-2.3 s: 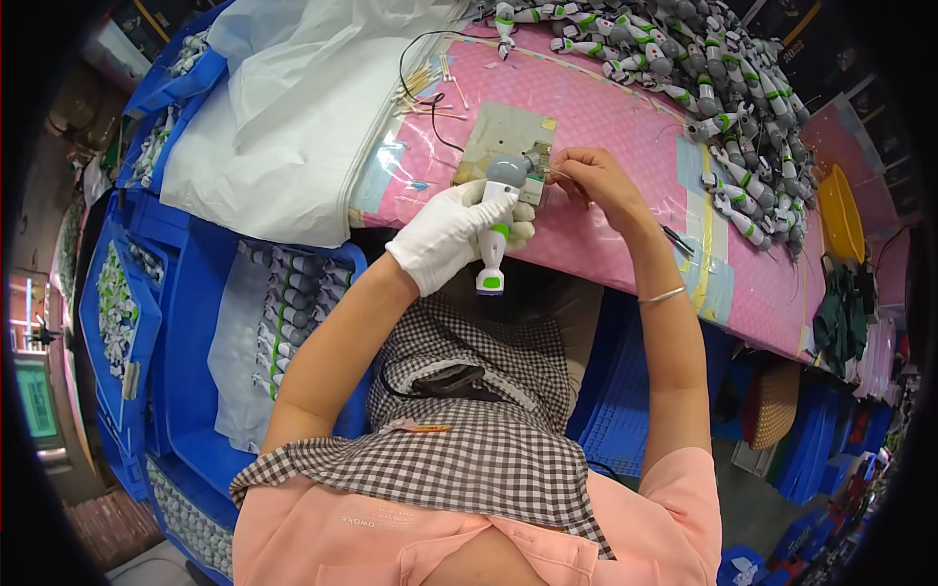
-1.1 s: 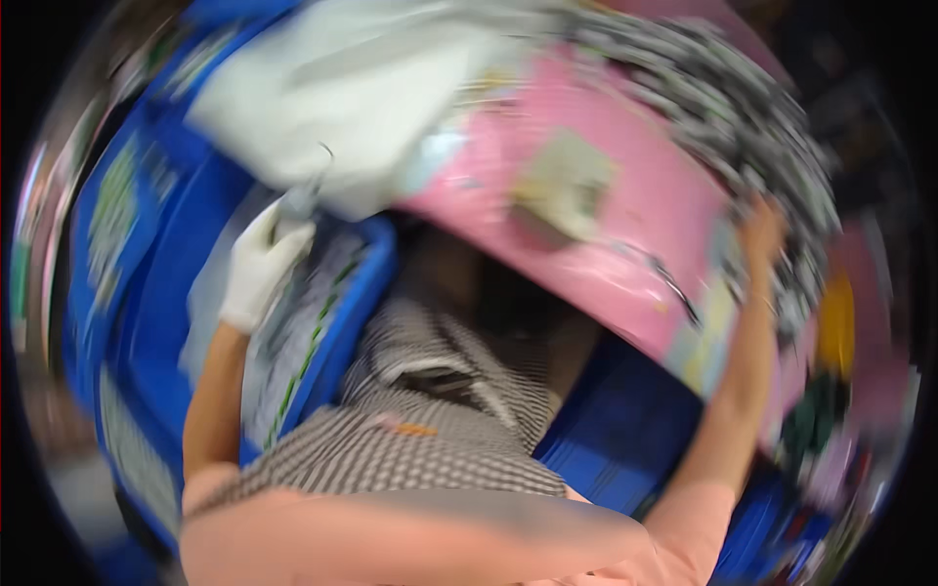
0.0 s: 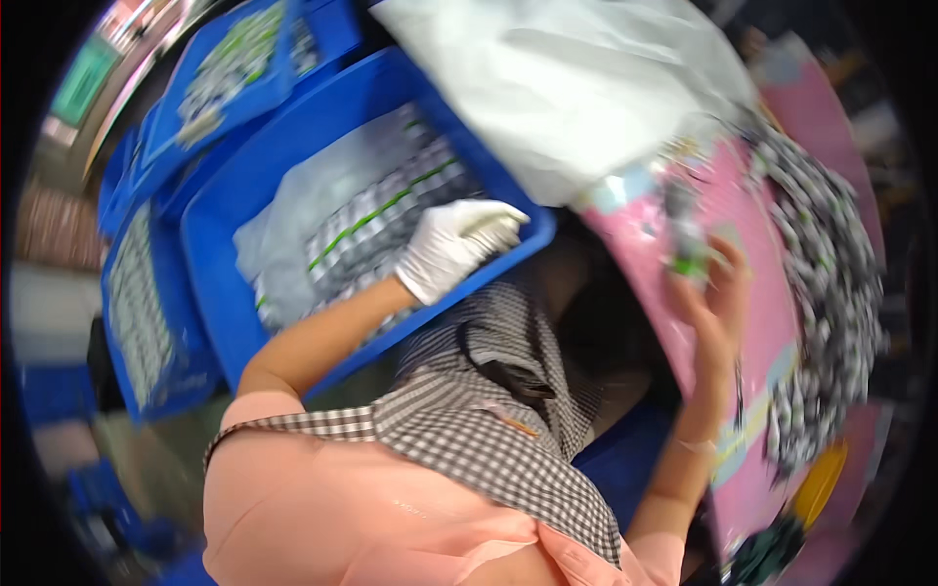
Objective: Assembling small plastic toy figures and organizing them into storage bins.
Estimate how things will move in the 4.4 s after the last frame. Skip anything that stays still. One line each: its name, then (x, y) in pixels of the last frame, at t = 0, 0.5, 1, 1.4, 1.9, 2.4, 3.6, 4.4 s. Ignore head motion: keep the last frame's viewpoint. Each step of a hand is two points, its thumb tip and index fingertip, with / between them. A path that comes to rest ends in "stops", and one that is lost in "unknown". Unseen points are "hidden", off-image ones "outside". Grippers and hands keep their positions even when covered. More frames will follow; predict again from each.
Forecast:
white, grey and green toy figure: (683, 242) (701, 260) (690, 293) (645, 344) (676, 300) (680, 301) (491, 181) hidden
left hand: (503, 225)/(503, 211) (700, 213)/(712, 205) (698, 228)/(721, 270) (676, 290)/(679, 339) (709, 313)/(703, 303) (717, 294)/(711, 301) (499, 162)/(508, 157) outside
right hand: (688, 283)/(714, 243) (709, 349)/(702, 294) (635, 362)/(669, 335) (756, 330)/(748, 312) (727, 305)/(716, 307) (731, 303)/(721, 315) (676, 295)/(671, 287) (737, 358)/(733, 354)

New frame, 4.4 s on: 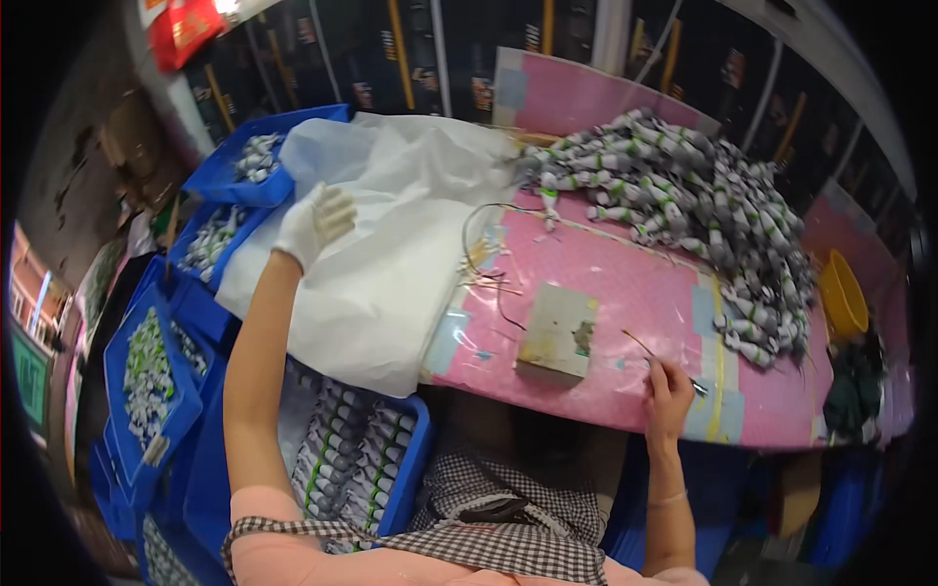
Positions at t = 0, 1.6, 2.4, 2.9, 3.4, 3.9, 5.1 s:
white, grey and green toy figure: (550, 201) (525, 392) (534, 381) (545, 370) (590, 360) (269, 524) hidden
left hand: (315, 182)/(335, 189) (510, 349)/(559, 366) (562, 360)/(569, 366) (565, 353)/(578, 355) (577, 375)/(581, 376) (285, 525)/(282, 510) (410, 372)/(410, 352)
right hand: (652, 359)/(647, 358) (603, 383)/(591, 374) (603, 339)/(596, 349) (598, 332)/(598, 352) (617, 321)/(620, 338) (632, 305)/(622, 292) (601, 250)/(605, 242)

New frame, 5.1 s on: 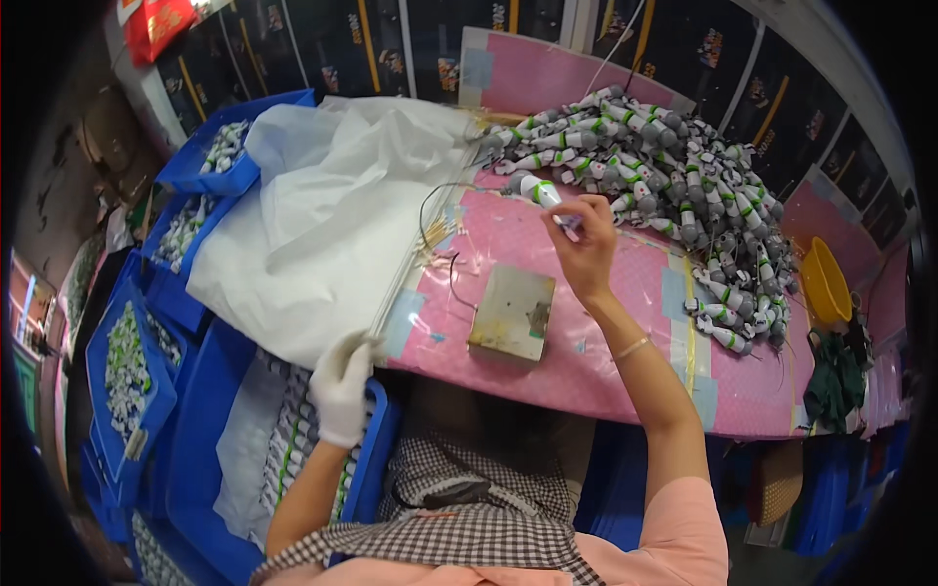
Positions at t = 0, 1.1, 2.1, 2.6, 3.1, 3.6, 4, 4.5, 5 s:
white, grey and green toy figure: (539, 193) (503, 350) (496, 350) (496, 348) (498, 346) (499, 348) stops
wooden cotton swab: hidden (588, 304) (522, 345) (524, 340) (523, 337) (522, 340) (524, 343) (521, 353) (524, 351)
left hand: (358, 351)/(358, 331) (523, 369)/(514, 318) (512, 372)/(494, 315) (512, 372)/(500, 321) (510, 370)/(496, 314) stops
right hand: (551, 223)/(555, 215) (596, 307)/(597, 302) (527, 357)/(521, 347) (525, 355)/(521, 346) (526, 356)/(519, 345) (527, 353)/(522, 344) (527, 353)/(523, 346) stops

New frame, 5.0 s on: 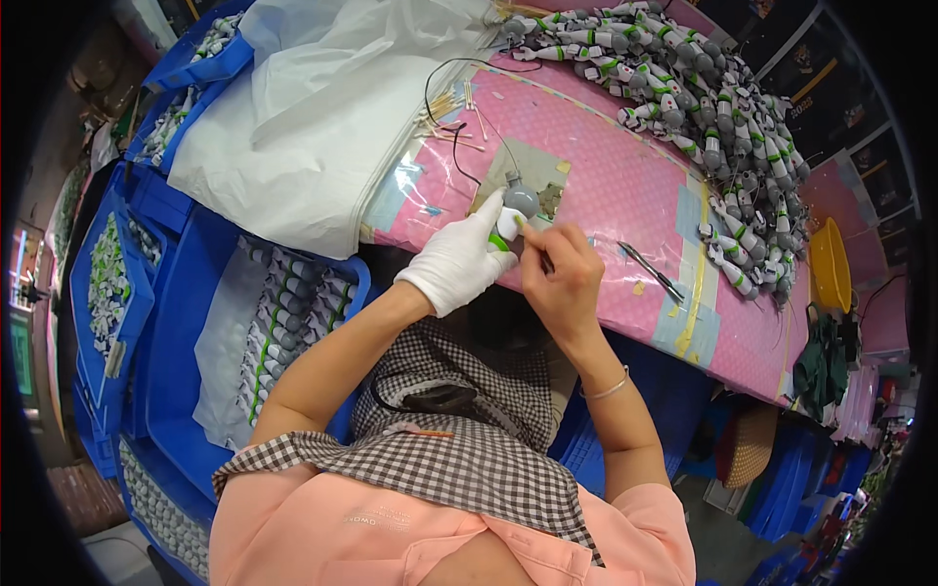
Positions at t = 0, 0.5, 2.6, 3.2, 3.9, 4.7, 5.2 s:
wooden cotton swab: (528, 233) (528, 228) (537, 218) (543, 214) (527, 238) (529, 220) (528, 221)
right hand: (532, 240)/(529, 235) (530, 239)/(526, 231) (541, 230)/(538, 219) (546, 224)/(543, 213) (533, 246)/(528, 234) (528, 237)/(527, 223) (528, 234)/(526, 221)

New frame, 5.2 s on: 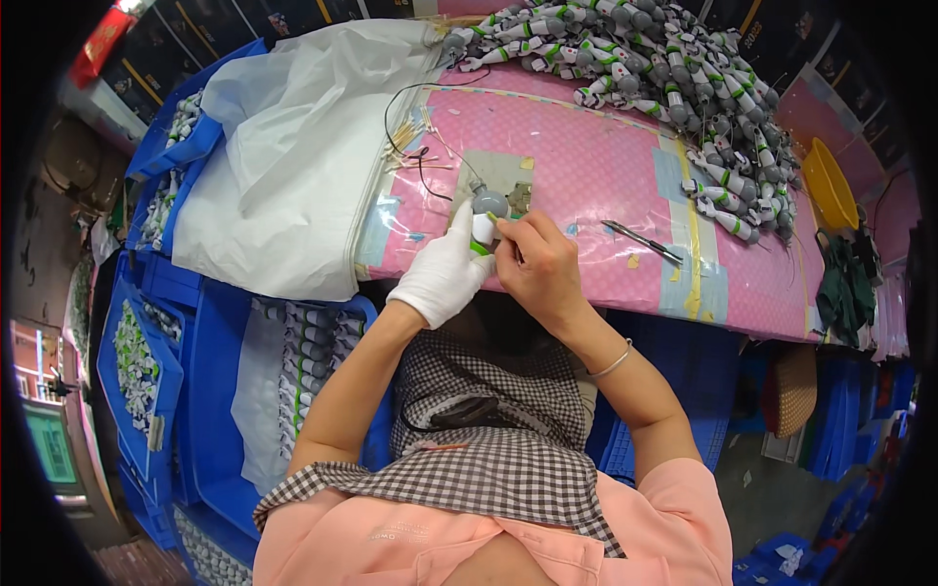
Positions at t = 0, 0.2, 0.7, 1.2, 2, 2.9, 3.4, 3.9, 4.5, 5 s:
white, grey and green toy figure: (481, 240) (483, 241) (445, 233) (470, 242) (471, 248) (474, 249) (466, 250) (496, 282) (493, 308) (501, 292)
wooden cotton swab: (504, 226) (506, 225) (572, 211) (575, 208) (507, 226) (510, 231) (570, 190) hidden hidden hidden
left hand: (483, 256)/(466, 209) (489, 257)/(470, 205) (408, 191)/(465, 200) (473, 215)/(488, 206) (472, 220)/(489, 219) (472, 222)/(490, 222) (478, 226)/(484, 217) (449, 217)/(516, 239) (502, 281)/(513, 281) (520, 278)/(518, 279)
right hand: (507, 239)/(502, 226) (509, 235)/(505, 227) (573, 212)/(574, 207) (579, 207)/(577, 200) (510, 238)/(505, 223) (511, 236)/(507, 221) (569, 195)/(566, 184) (591, 180)/(582, 155) (579, 189)/(560, 180) (548, 205)/(544, 207)

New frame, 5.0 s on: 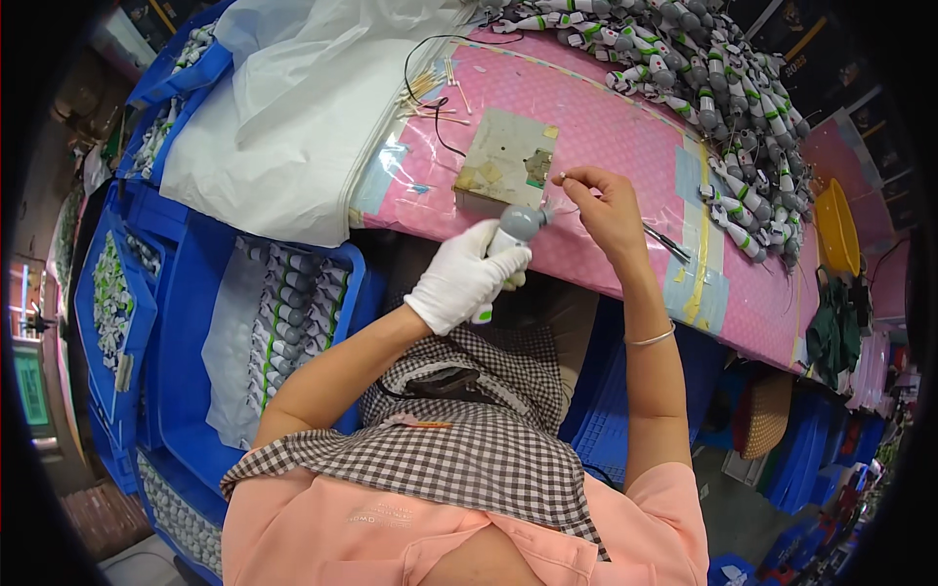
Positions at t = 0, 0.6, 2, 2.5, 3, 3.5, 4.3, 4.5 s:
white, grey and green toy figure: (501, 261) (494, 222) (263, 433) hidden hidden hidden hidden hidden
white, grey and green toy figure: hidden hidden hidden (657, 75) (630, 82) (556, 152) (429, 130) (451, 177)
white, grey and green toy figure: hidden hidden hidden hidden (650, 77) (573, 238) (622, 157) (620, 165)
left hand: (526, 249)/(522, 250) (509, 187)/(523, 196) (274, 447)/(274, 432) (264, 432)/(246, 409) (291, 230)/(276, 202) (537, 108)/(541, 109) (381, 87)/(445, 80) (406, 118)/(483, 124)
right hand: (565, 179)/(560, 181) (559, 182)/(565, 185) (600, 135)/(590, 122) (641, 96)/(647, 83) (628, 105)/(636, 106) (573, 226)/(583, 214) (592, 160)/(604, 128) (602, 151)/(613, 126)

